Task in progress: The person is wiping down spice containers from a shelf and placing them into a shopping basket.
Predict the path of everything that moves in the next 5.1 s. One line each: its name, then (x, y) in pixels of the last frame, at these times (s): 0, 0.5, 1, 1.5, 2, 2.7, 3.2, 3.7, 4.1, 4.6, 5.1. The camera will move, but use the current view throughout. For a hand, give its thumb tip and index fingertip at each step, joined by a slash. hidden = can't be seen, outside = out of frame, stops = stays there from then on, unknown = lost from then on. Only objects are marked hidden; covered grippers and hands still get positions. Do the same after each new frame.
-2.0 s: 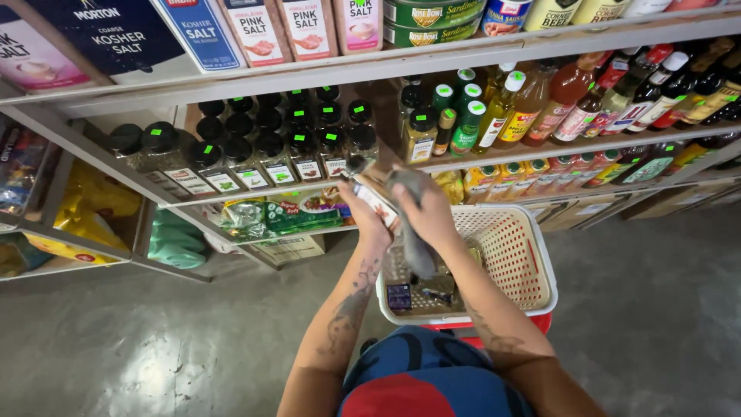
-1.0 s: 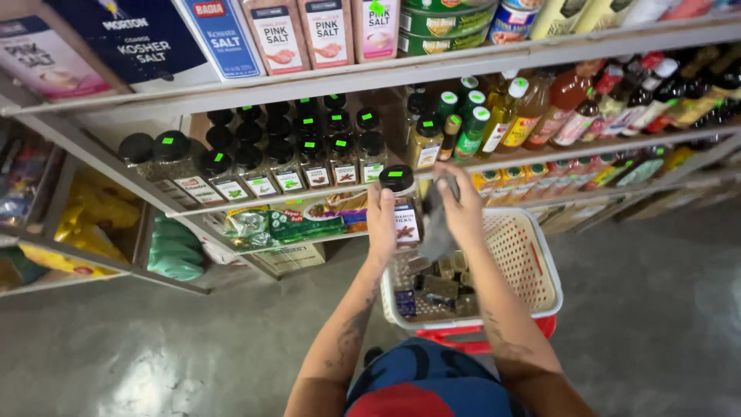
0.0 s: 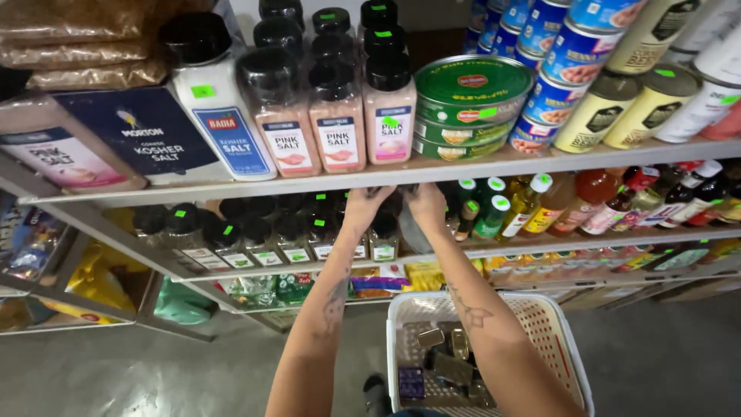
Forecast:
grey cleaning cloth: (413, 229) (412, 226) (413, 235) (417, 279) (412, 276) (411, 305) (438, 334) (452, 359) (458, 355) (446, 374) (482, 330)
thyme jar with black lid: (452, 368) (452, 368) (452, 368) (452, 368) (452, 368) (452, 368) (432, 364) (416, 361) (421, 360) (432, 348) (434, 336)
left hand: (396, 188)/(384, 176) (390, 177)/(383, 175) (383, 208)/(379, 218) (397, 282)/(397, 277) (395, 284)/(394, 281) (390, 280)/(390, 278) (424, 317)/(415, 296) (409, 375)/(407, 374) (409, 353)/(413, 367) (426, 335)/(421, 345) (440, 328)/(430, 325)
right hand: (403, 191)/(415, 180) (396, 177)/(406, 173) (397, 195)/(408, 198) (398, 234)/(402, 217) (407, 214)/(411, 222) (406, 255)/(411, 249) (415, 312)/(416, 286) (441, 361)/(445, 341) (432, 379)/(428, 339) (437, 364)/(442, 340) (480, 317)/(493, 303)

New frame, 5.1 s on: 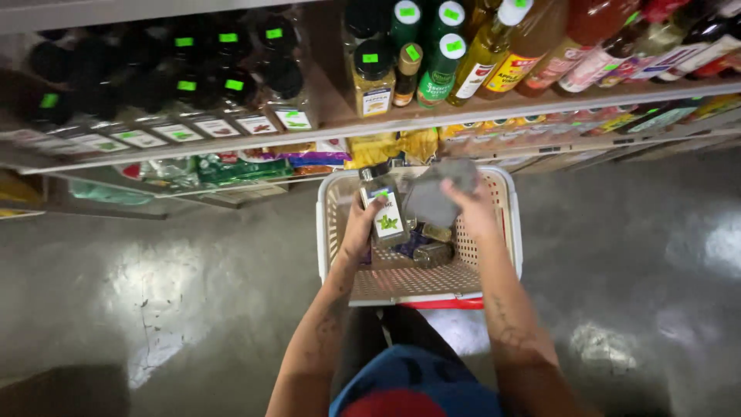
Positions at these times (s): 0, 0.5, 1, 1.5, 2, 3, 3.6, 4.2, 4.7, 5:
grey cleaning cloth: (438, 195) (433, 205) (414, 161) (389, 164) (401, 165) (398, 178) (386, 178) (371, 113) (352, 125) (391, 229)
thyme jar with black lid: (383, 206) (390, 215) (373, 201) (365, 173) (367, 170) (360, 169) (363, 193) (347, 208) (348, 198) (349, 198)
left hand: (388, 198)/(377, 194) (400, 241)/(366, 193) (393, 225)/(357, 174) (367, 149)/(329, 125) (350, 140)/(355, 128) (331, 135)/(362, 130) (371, 167)/(350, 162) (341, 163)/(348, 142) (316, 160)/(332, 145) (295, 149)/(299, 128)
right hand: (435, 181)/(452, 159) (432, 169)/(433, 161) (450, 117)/(447, 113) (383, 158)/(381, 137) (391, 161)/(391, 134) (385, 191)/(373, 138) (360, 207)/(373, 165) (340, 172)/(330, 132) (352, 165)/(335, 102) (377, 161)/(365, 186)

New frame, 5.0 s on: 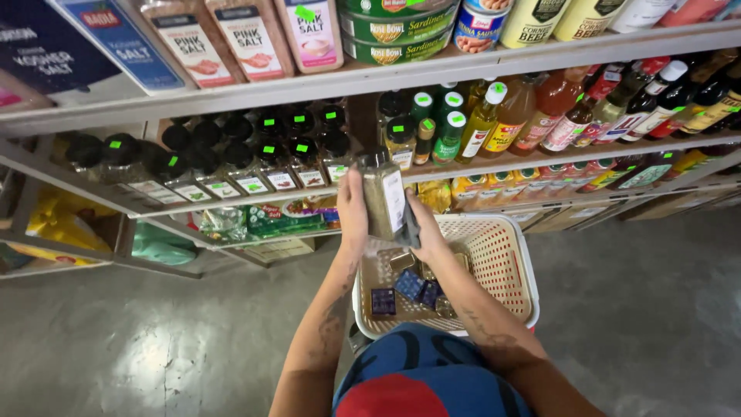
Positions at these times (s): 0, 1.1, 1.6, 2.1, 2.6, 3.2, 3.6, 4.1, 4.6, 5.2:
grey cleaning cloth: (410, 226) (404, 161) (418, 217) (398, 179) (401, 165) (380, 170) (415, 243) (391, 209) (388, 209) (387, 199)
thyme jar with black lid: (383, 197) (387, 199) (397, 205) (398, 220) (382, 206) (374, 197) (400, 203) (380, 171) (375, 173) (372, 165)
left hand: (352, 167)/(353, 160) (382, 174)/(377, 173) (400, 178)/(373, 174) (386, 186)/(386, 190) (356, 156)/(365, 160) (348, 167)/(363, 174) (393, 205)/(377, 178) (370, 189)/(354, 168) (366, 192)/(351, 175) (361, 191)/(352, 177)
right hand: (403, 176)/(394, 196) (387, 181)/(397, 141) (413, 189)/(407, 195) (394, 164)/(395, 163) (385, 190)/(386, 157) (388, 182)/(386, 163) (388, 233)/(405, 207) (374, 191)/(396, 160) (382, 195)/(400, 177) (378, 187)/(392, 178)

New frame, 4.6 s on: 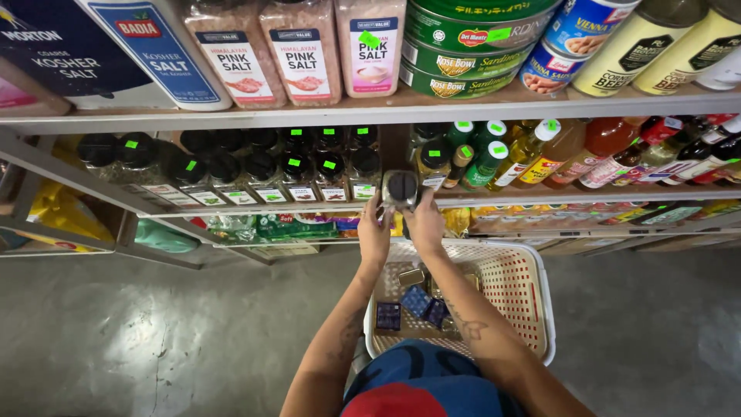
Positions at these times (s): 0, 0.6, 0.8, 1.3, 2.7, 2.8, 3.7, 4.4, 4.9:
grey cleaning cloth: (409, 226) (408, 215) (411, 212) (411, 208) (421, 221) (420, 224) (419, 219) (454, 227) (474, 189)
thyme jar with black lid: (449, 326) (449, 326) (449, 326) (449, 326) (409, 213) (411, 213) (397, 232) (421, 214) (442, 222)
left hand: (392, 211)/(377, 191) (387, 208)/(377, 193) (381, 204)/(374, 200) (334, 186)/(341, 151) (403, 213)/(397, 211) (397, 224)/(391, 219) (419, 239)/(408, 213) (415, 224)/(426, 225) (431, 223)/(431, 227)
right hand: (404, 211)/(424, 194) (400, 201)/(414, 193) (405, 196)/(418, 189) (404, 185)/(394, 156) (430, 202)/(430, 201) (442, 219)/(443, 219) (423, 204)/(428, 199) (462, 233)/(462, 221) (471, 185)/(479, 168)

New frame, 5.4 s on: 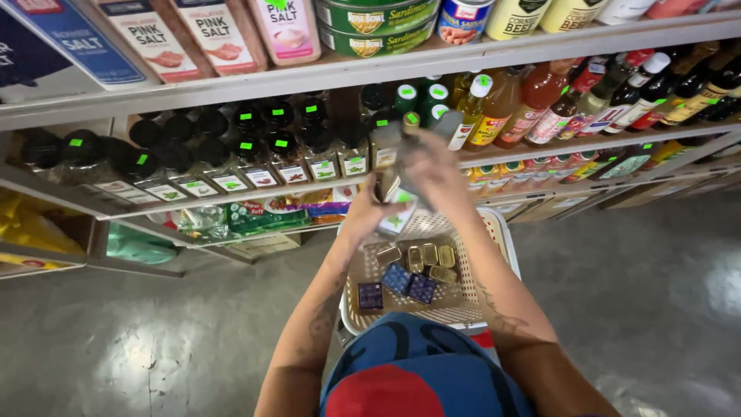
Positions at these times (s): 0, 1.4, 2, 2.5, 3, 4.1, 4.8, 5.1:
grey cleaning cloth: (415, 156) (394, 146) (387, 148) (388, 171) (373, 162) (391, 174) (399, 197) (382, 172)
thyme jar with black lid: (397, 204) (377, 186) (372, 194) (372, 182) (355, 197) (361, 176) (369, 170) (374, 199)
left hand: (419, 206)/(394, 176) (376, 167)/(352, 169) (378, 175)/(369, 170) (379, 166)/(364, 160) (362, 170)/(355, 166) (348, 154)/(337, 158) (331, 149)/(338, 138) (370, 161)/(349, 163)
right hand: (408, 155)/(414, 131) (397, 152)/(391, 149) (374, 174)/(372, 170) (385, 182)/(395, 152) (347, 200)/(361, 162) (375, 191)/(386, 166) (395, 172)/(400, 163) (378, 179)/(382, 144)

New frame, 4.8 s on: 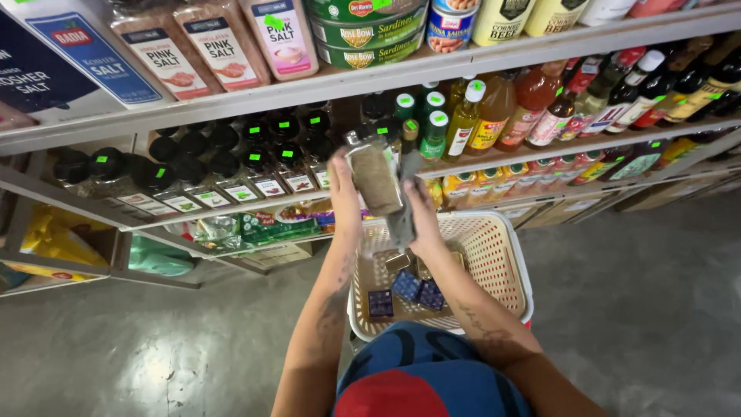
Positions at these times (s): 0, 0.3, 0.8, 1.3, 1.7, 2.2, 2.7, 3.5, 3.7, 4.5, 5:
grey cleaning cloth: (404, 203) (387, 177) (388, 163) (407, 196) (399, 193) (393, 152) (404, 152) (382, 165) (402, 177) (421, 168) (393, 187)
thyme jar with black lid: (374, 176) (379, 204) (391, 220) (396, 206) (396, 202) (388, 197) (391, 201) (387, 212) (381, 197) (374, 194) (376, 192)
left hand: (337, 155)/(345, 145) (375, 167)/(356, 169) (373, 170)/(376, 183) (414, 224)/(384, 192) (412, 218)/(386, 183) (396, 177)/(364, 174) (383, 169)/(375, 169) (371, 175)/(384, 171) (358, 162)/(380, 172) (340, 176)/(371, 177) (344, 175)/(375, 174)
right hand: (400, 177)/(405, 170) (382, 185)/(386, 151) (378, 173)/(377, 142) (390, 172)/(392, 176) (391, 174)/(390, 167) (392, 149)/(396, 152) (416, 161)/(405, 179) (388, 186)/(384, 174) (394, 177)/(395, 175) (426, 166)/(437, 139) (386, 199)/(398, 185)

